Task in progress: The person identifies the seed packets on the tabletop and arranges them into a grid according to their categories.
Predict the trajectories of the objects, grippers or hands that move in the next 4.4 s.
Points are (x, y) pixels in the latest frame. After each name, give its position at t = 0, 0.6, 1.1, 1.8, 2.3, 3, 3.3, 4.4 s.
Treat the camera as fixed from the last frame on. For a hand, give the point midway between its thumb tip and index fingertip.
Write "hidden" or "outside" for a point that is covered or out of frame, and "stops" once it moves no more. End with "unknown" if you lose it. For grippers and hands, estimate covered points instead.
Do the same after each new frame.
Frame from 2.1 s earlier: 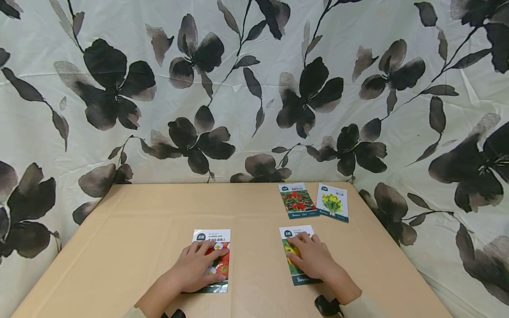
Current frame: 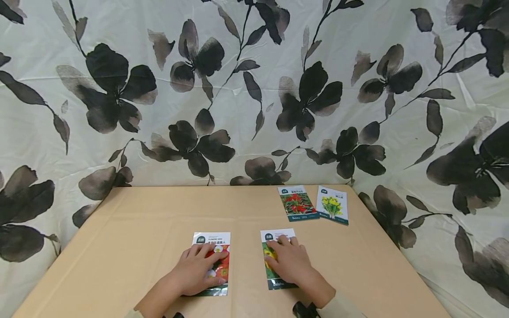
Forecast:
yellow sunflower seed packet: (282, 258) (278, 258) (278, 259) (278, 258) (277, 258) (275, 259) (272, 259) (266, 260)
right hand: (263, 253) (259, 253) (260, 255) (260, 257) (259, 256) (256, 256) (252, 257) (246, 258)

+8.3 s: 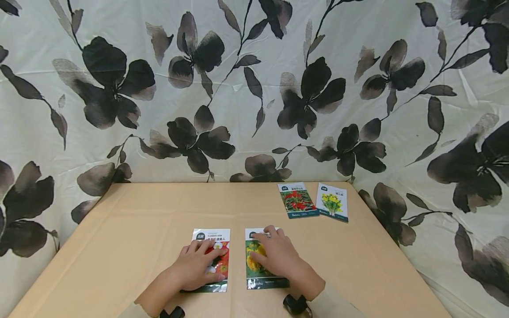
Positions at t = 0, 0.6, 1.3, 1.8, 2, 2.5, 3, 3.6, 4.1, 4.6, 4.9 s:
right hand: (249, 247) (262, 221) (281, 197) (284, 195) (285, 195) (285, 197) (285, 198) stops

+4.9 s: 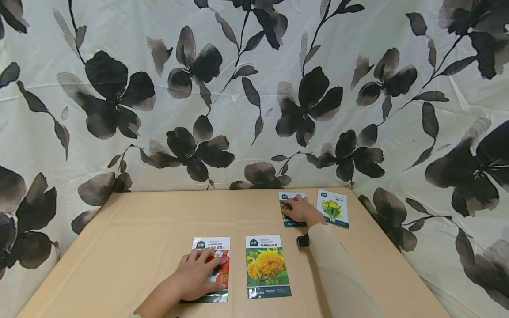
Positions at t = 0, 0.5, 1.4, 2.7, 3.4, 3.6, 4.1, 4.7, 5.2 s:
seed packet with red flowers and green foliage: (296, 208) (295, 209) (293, 210) (288, 211) (283, 211) (281, 211) (277, 211) stops
right hand: (282, 207) (281, 207) (279, 208) (273, 209) (268, 209) (267, 209) (264, 210) (262, 211) (260, 211)

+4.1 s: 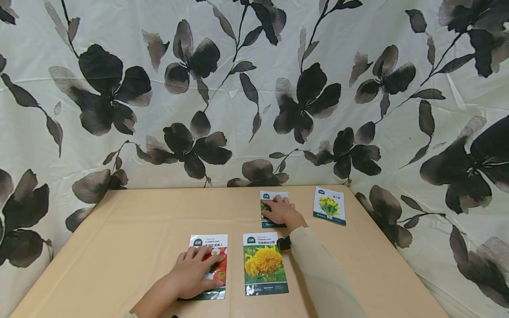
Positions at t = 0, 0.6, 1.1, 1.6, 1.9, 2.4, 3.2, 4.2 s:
seed packet with red flowers and green foliage: (275, 208) (274, 209) (272, 209) (272, 210) (271, 210) (267, 210) (262, 208) (256, 208)
right hand: (261, 207) (260, 208) (258, 209) (256, 208) (255, 208) (252, 208) (247, 207) (240, 207)

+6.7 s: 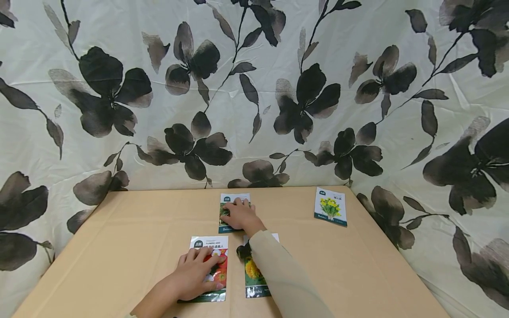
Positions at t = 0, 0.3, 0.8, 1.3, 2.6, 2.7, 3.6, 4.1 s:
seed packet with red flowers and green foliage: (235, 212) (233, 212) (230, 211) (228, 210) (221, 209) (221, 209) (217, 210) (215, 210)
right hand: (219, 213) (218, 213) (215, 211) (212, 211) (205, 210) (204, 209) (201, 210) (199, 210)

